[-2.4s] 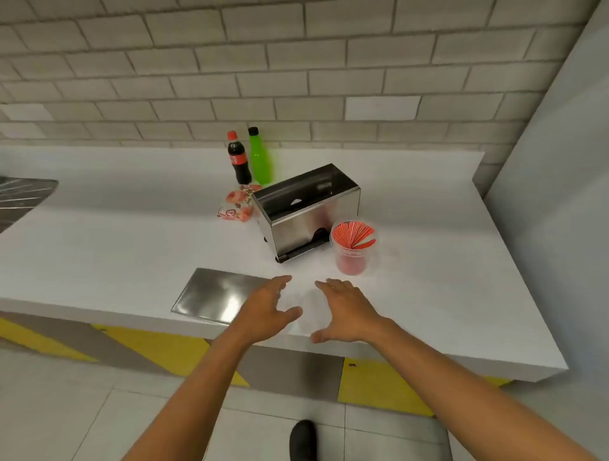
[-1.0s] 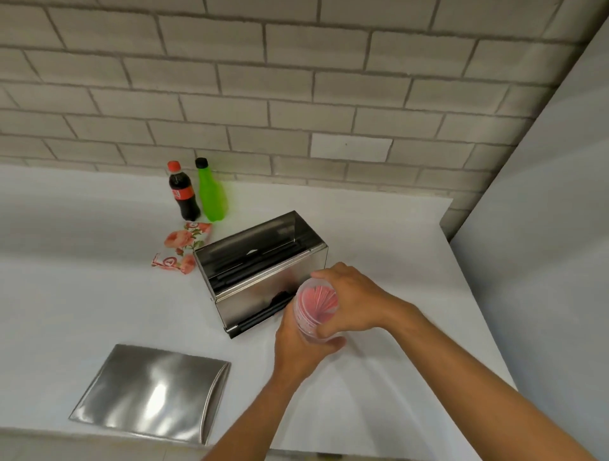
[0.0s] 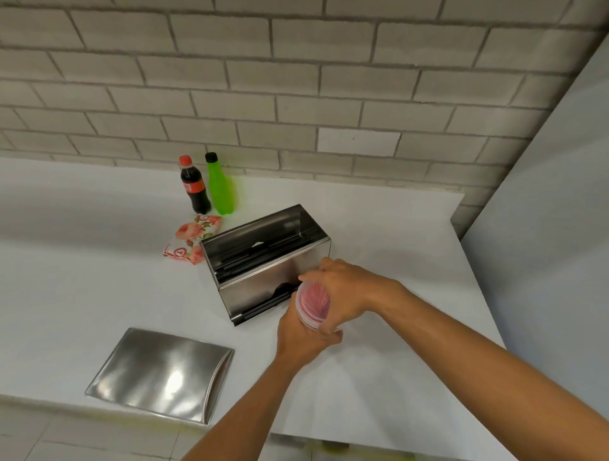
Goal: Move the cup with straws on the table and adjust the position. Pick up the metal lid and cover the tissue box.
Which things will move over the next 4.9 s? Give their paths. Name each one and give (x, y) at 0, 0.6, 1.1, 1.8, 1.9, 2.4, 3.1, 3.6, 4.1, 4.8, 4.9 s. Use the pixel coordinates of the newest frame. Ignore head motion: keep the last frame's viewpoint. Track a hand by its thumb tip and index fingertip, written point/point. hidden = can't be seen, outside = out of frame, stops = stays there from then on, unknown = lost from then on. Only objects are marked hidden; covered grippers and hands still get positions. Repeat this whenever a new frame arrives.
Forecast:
clear plastic cup with red straws: (313, 310) (316, 312) (313, 309) (318, 308) (318, 310) (318, 310) (317, 316) (328, 311) stops
clear round plastic lid: (314, 300) (318, 302) (315, 301) (319, 298) (320, 301) (320, 301) (319, 301) (328, 302) stops
rectangular metal lid: (163, 374) (163, 374) (163, 374) (163, 374) (163, 374) (163, 374) (163, 374) (163, 374) (163, 374) (160, 407) (158, 412)
left hand: (347, 340)/(322, 292) (345, 341)/(321, 292) (344, 341)/(320, 295) (341, 343)/(320, 301) (344, 339)/(320, 294) (346, 342)/(321, 297) (335, 358)/(310, 298) (258, 356)/(254, 334) (135, 381)/(114, 375) (105, 401)/(92, 431) (101, 403)/(102, 427)
right hand: (326, 336)/(302, 277) (334, 340)/(299, 281) (323, 337)/(310, 276) (299, 328)/(325, 285) (316, 344)/(315, 271) (324, 342)/(313, 278) (315, 342)/(312, 264) (241, 358)/(240, 310) (202, 436)/(211, 343) outside/(207, 363) outside/(205, 365)

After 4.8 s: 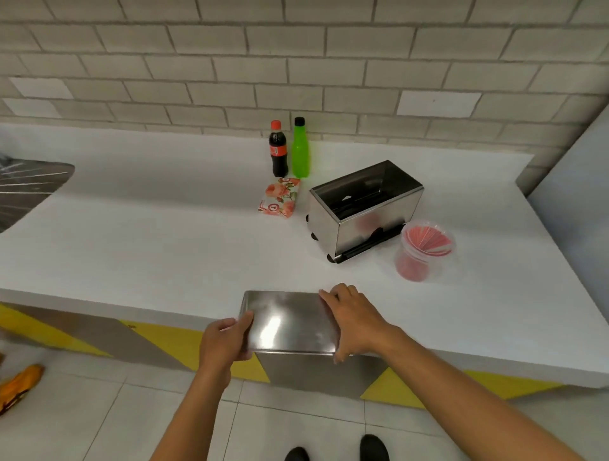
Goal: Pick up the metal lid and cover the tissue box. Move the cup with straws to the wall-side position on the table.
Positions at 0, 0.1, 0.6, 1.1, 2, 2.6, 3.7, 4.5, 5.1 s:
clear plastic cup with red straws: (422, 253) (422, 253) (422, 253) (422, 253) (422, 253) (422, 253) (422, 253) (422, 253) (434, 245)
clear round plastic lid: (427, 240) (427, 240) (427, 240) (427, 240) (427, 240) (427, 240) (427, 240) (427, 240) (439, 235)
rectangular metal lid: (289, 322) (289, 325) (283, 280) (356, 206) (368, 189) (367, 190) (365, 188) (360, 196) (360, 196)
left hand: (250, 312)/(245, 333) (253, 311)/(252, 331) (234, 282)/(243, 276) (334, 209)/(320, 228) (345, 181)/(327, 208) (346, 178)/(327, 202) (372, 188)/(342, 170) (441, 265)/(421, 209) (435, 268)/(431, 235)
right hand: (336, 364)/(324, 289) (337, 365)/(324, 290) (339, 299)/(350, 254) (413, 205)/(414, 193) (411, 177)/(413, 177) (408, 174)/(411, 179) (382, 181)/(372, 163) (450, 225)/(447, 205) (450, 249)/(461, 223)

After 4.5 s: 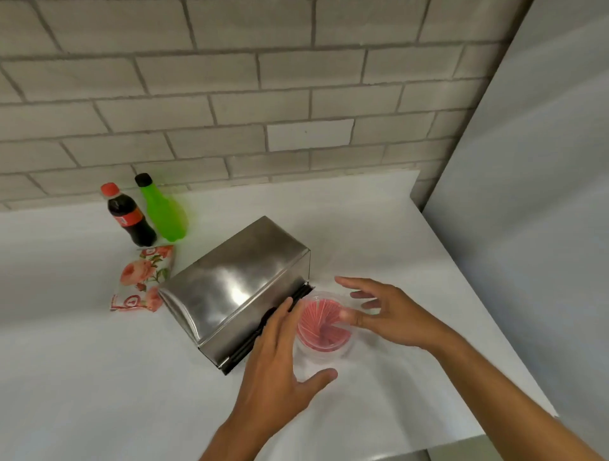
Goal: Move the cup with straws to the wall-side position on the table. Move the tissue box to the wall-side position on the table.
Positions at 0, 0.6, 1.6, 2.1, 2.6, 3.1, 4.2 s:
clear plastic cup with red straws: (324, 329) (335, 320) (370, 225) (367, 207) (365, 204) (371, 201) (369, 200)
clear round plastic lid: (324, 322) (336, 312) (372, 213) (370, 194) (367, 191) (374, 187) (371, 188)
left hand: (339, 373)/(302, 299) (341, 353)/(327, 313) (372, 240)/(365, 209) (379, 209)/(362, 194) (374, 216)/(360, 191) (362, 202)/(328, 181) (251, 319)/(182, 273)
right hand: (340, 314)/(336, 276) (350, 334)/(358, 289) (390, 223)/(388, 201) (384, 203)/(386, 184) (383, 197)/(386, 180) (379, 189)/(379, 171) (270, 303)/(251, 222)

